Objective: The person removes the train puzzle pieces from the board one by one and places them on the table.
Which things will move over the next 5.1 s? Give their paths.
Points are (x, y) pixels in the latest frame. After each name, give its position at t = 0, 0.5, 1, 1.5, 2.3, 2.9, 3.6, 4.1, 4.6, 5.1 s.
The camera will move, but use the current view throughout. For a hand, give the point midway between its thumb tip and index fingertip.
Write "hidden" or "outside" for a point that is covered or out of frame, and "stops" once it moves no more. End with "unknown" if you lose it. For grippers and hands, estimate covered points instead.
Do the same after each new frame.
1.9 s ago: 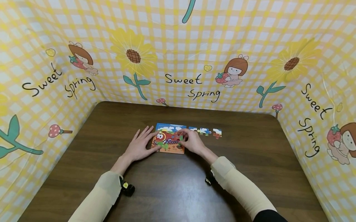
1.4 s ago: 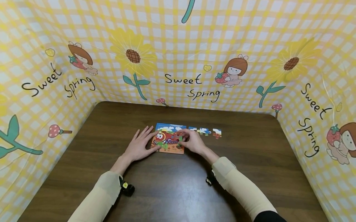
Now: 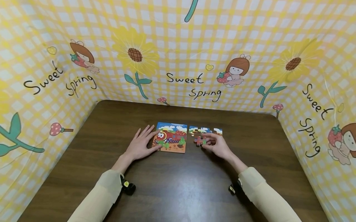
red and green train-rear puzzle piece: (201, 141) (215, 143) (218, 144) stops
right hand: (195, 140) (209, 142) (213, 143) (213, 143) (215, 140) (209, 133) (185, 133) (171, 134) (168, 135) (167, 136)

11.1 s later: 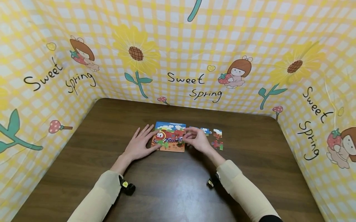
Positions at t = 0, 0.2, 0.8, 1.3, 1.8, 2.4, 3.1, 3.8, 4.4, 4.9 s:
red train-body puzzle piece with purple wheels: (180, 136) (189, 138) (204, 144) stops
right hand: (177, 134) (185, 136) (200, 142) (201, 142) (201, 143) (202, 144) (196, 134) (170, 130) (161, 133) (159, 136)

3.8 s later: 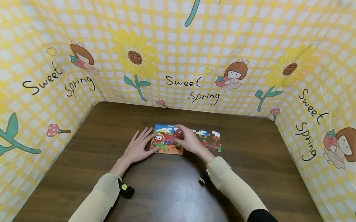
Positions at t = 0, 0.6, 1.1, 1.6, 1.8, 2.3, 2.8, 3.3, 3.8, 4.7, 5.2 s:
train-face puzzle piece: (159, 138) (159, 138) (159, 138) (161, 137) (161, 138) (161, 138) (166, 135) (181, 134) (192, 140) (191, 144) (191, 144)
right hand: (168, 132) (159, 136) (158, 138) (161, 134) (159, 136) (160, 136) (163, 134) (178, 133) (188, 139) (188, 143) (189, 144)

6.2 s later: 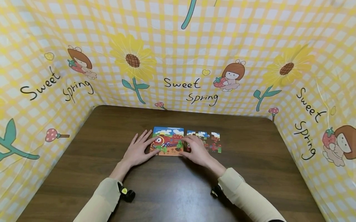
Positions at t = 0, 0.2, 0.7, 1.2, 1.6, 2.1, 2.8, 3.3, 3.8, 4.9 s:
orange corner puzzle piece with cactus and rock: (178, 150) (178, 150) (178, 150) (178, 150) (179, 150) (179, 149) (179, 149) (188, 149) (209, 156) (217, 160)
right hand: (174, 145) (170, 147) (168, 147) (170, 147) (170, 147) (170, 147) (171, 147) (183, 147) (203, 153) (211, 157)

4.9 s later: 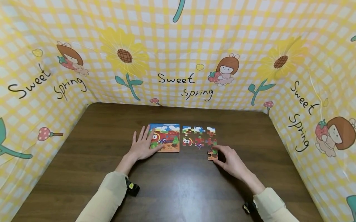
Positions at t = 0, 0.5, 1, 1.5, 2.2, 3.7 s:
right hand: (206, 152) (206, 153) (201, 146) (184, 142) (164, 147) (158, 147)

